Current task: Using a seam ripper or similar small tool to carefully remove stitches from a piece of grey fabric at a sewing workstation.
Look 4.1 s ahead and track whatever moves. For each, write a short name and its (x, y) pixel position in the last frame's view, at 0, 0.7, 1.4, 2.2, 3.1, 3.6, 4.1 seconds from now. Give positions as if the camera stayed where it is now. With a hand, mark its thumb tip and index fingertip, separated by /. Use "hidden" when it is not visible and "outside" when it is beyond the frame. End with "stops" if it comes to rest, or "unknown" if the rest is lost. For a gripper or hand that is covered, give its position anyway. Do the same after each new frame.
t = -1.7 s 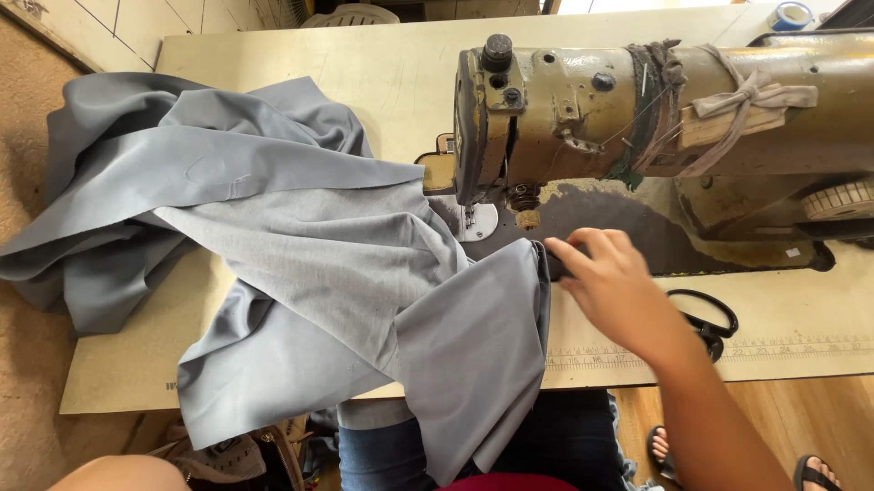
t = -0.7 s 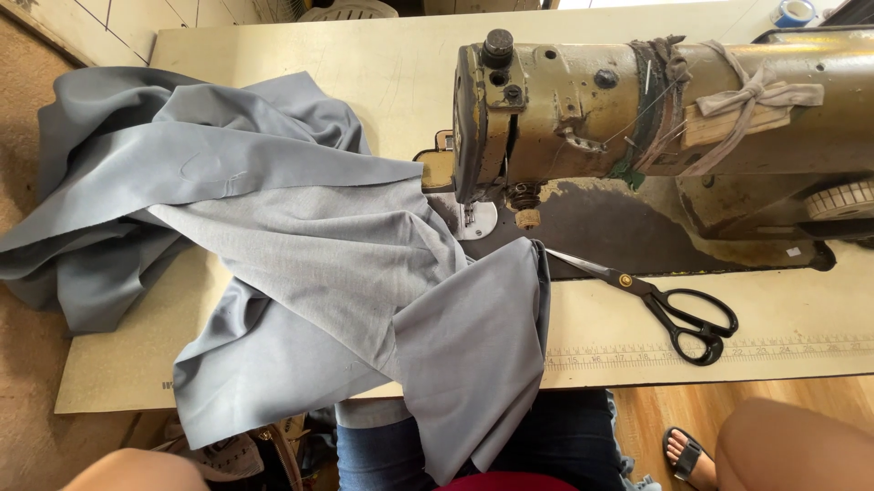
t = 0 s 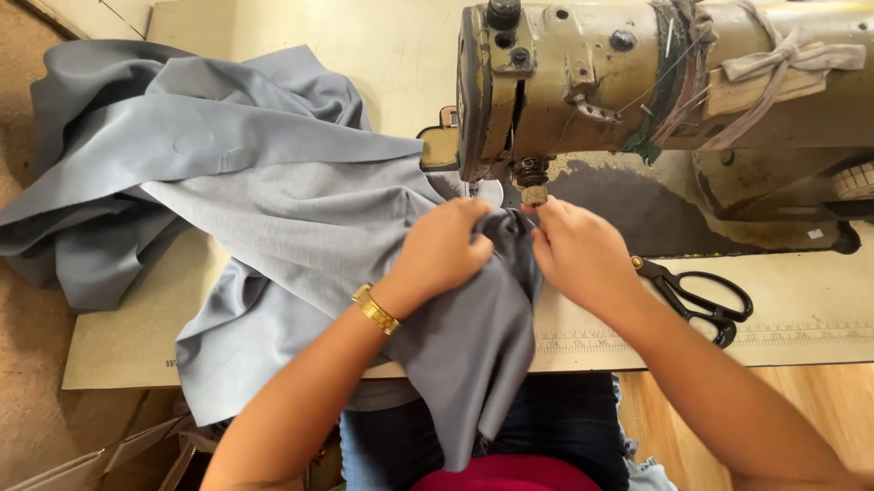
grey fabric garment: (277, 215) (254, 218) (263, 208) stops
left hand: (483, 239)/(487, 224) (415, 223)/(396, 211) (442, 202)/(430, 193) (456, 245)/(462, 238) (463, 250)/(474, 245) (463, 246)/(470, 241) (463, 242)/(451, 242)
right hand: (535, 235)/(543, 228) (452, 244)/(447, 229) (470, 260)/(475, 263) (471, 257)/(487, 234) (489, 246)/(486, 241) (494, 256)/(496, 250) (489, 259)/(494, 257)

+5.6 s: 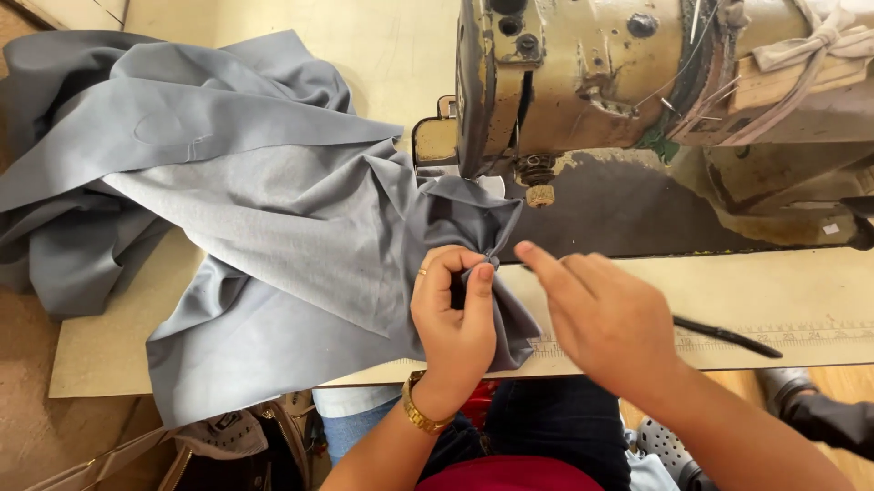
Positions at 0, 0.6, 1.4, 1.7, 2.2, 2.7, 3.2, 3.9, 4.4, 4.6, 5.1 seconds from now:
black-handled tailor's scissors: (658, 315) (645, 338) (645, 348) (651, 347) (650, 325) (643, 294) (644, 311) (637, 286) (627, 266) (632, 261) (620, 260)
left hand: (478, 263)/(478, 271) (486, 280)/(487, 280) (493, 283)/(494, 283) (495, 284)/(496, 282) (506, 283)/(507, 280) (512, 293)/(491, 247) (197, 255)/(209, 256) (492, 268)/(492, 259) (496, 261)/(482, 250) (484, 252)/(478, 248) (488, 245)/(482, 251)
right hand: (553, 284)/(528, 251) (540, 293)/(505, 262) (528, 289)/(511, 259) (530, 286)/(516, 258) (548, 290)/(529, 252) (544, 273)/(530, 276) (500, 316)/(527, 274) (529, 264)/(516, 262) (518, 242)/(510, 237) (524, 233)/(523, 225) (507, 246)/(514, 241)

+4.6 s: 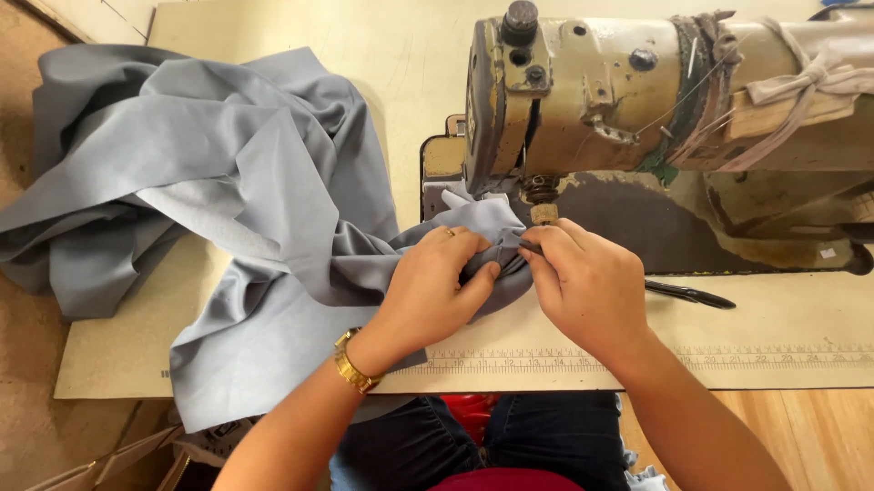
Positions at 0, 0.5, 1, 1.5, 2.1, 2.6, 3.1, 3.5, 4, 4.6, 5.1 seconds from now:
black-handled tailor's scissors: (634, 281) (623, 280) (613, 272) (626, 310) (624, 315) (626, 310) (627, 314) (616, 310) (611, 295) (608, 288) (614, 310)
left hand: (490, 268)/(484, 264) (494, 261)/(487, 267) (491, 265)/(482, 275) (488, 265)/(478, 274) (487, 268)/(475, 276) (485, 260)/(478, 272) (486, 266)/(473, 277) (487, 267)/(480, 277) (494, 268)/(483, 282) (491, 267)/(481, 281) (486, 258)/(475, 275)
right hand: (529, 251)/(528, 242) (513, 263)/(520, 258) (513, 267)/(515, 260) (535, 270)/(511, 255) (531, 271)/(507, 252) (536, 268)/(510, 254) (523, 270)/(507, 254) (531, 272)/(508, 258) (517, 271)/(514, 265) (525, 270)/(513, 261) (525, 269)/(519, 257)

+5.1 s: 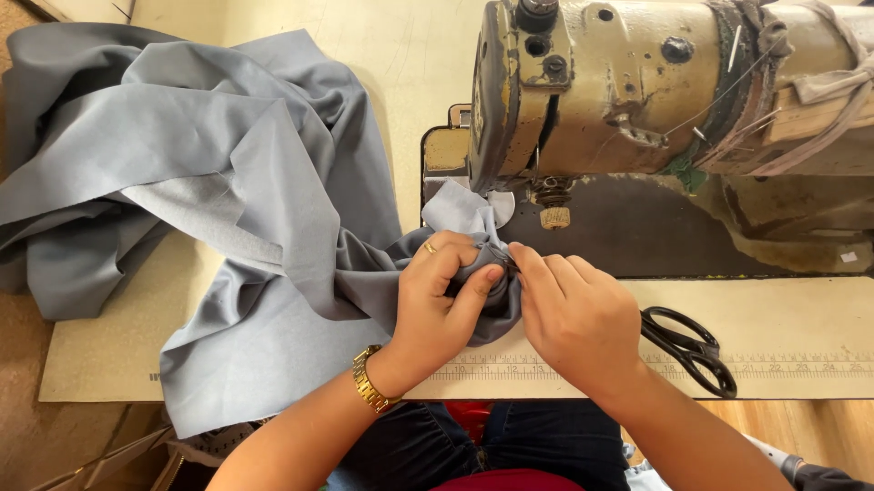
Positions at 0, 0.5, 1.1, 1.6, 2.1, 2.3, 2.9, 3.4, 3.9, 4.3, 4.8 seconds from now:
black-handled tailor's scissors: (628, 322) (623, 320) (629, 318) (633, 313) (640, 312) (643, 312) (634, 314) (629, 306) (628, 303) (647, 314) (636, 316)
left hand: (491, 262)/(479, 280) (498, 261)/(481, 281) (502, 263)/(490, 284) (503, 271)/(488, 289) (505, 272)/(490, 291) (505, 273)/(492, 291) (509, 276)/(494, 290) (503, 270)/(489, 288) (493, 264)/(484, 283) (497, 264)/(486, 281) (503, 269)/(487, 287)
right hand: (533, 274)/(526, 261) (524, 270)/(517, 251) (535, 261)/(510, 258) (533, 263)/(505, 273) (535, 265)/(510, 272) (536, 264)/(513, 271) (533, 268)/(518, 283) (523, 272)/(522, 268) (535, 277)/(521, 250) (538, 280)/(531, 264) (537, 278)/(527, 263)

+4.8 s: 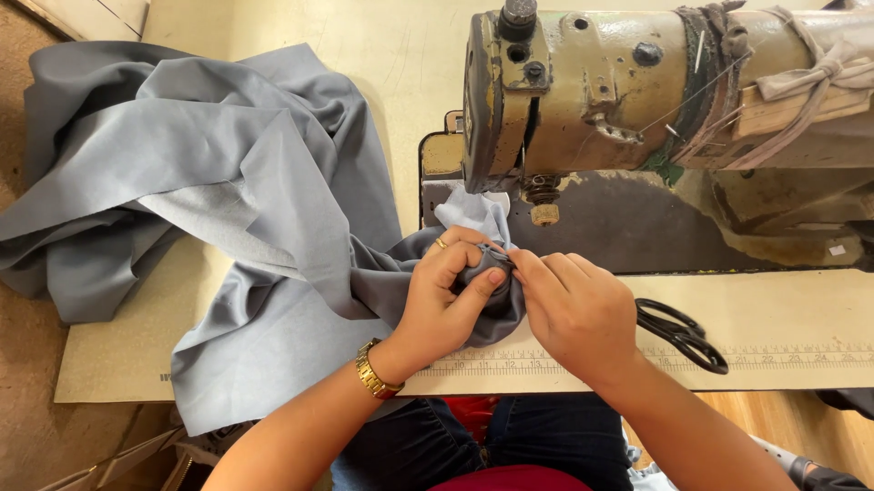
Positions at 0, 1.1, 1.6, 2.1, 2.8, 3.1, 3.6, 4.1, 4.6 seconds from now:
black-handled tailor's scissors: (624, 307) (624, 302) (620, 318) (630, 335) (614, 341) stops
right hand: (530, 273)/(520, 259) (523, 258)/(513, 268) (522, 268)/(510, 248) (524, 281)/(509, 241) (529, 290)/(503, 247) (533, 287)/(504, 245) (528, 281)/(504, 233) (532, 288)/(504, 248) (532, 285)/(503, 242)

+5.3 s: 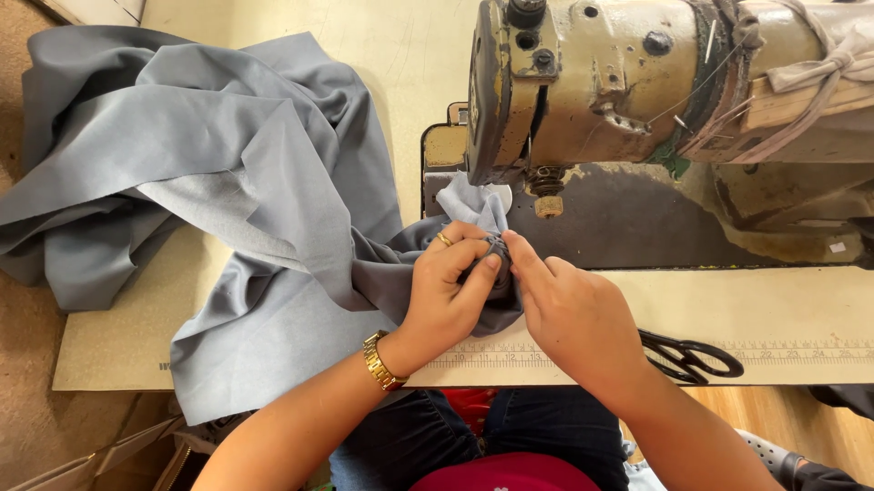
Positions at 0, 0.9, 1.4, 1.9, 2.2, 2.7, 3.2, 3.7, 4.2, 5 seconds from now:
black-handled tailor's scissors: (628, 327) (614, 304) (620, 318) (621, 317) (616, 313) (611, 314) (611, 312) (616, 304) (623, 309) (616, 298)
left hand: (493, 253)/(493, 271) (491, 263)/(489, 277) (488, 250)/(480, 264) (491, 251)/(482, 266) (488, 250)/(482, 266) (488, 247)/(483, 266) (492, 256)/(485, 272) (498, 261)/(489, 276) (494, 258)/(485, 271) (501, 272)/(494, 286)
right hand: (526, 274)/(508, 232) (518, 260)/(521, 253) (527, 271)/(506, 235) (527, 272)/(505, 238) (528, 269)/(504, 236) (527, 263)/(505, 232) (537, 257)/(502, 240) (536, 262)/(510, 248) (533, 259)/(507, 248) (523, 261)/(524, 260)

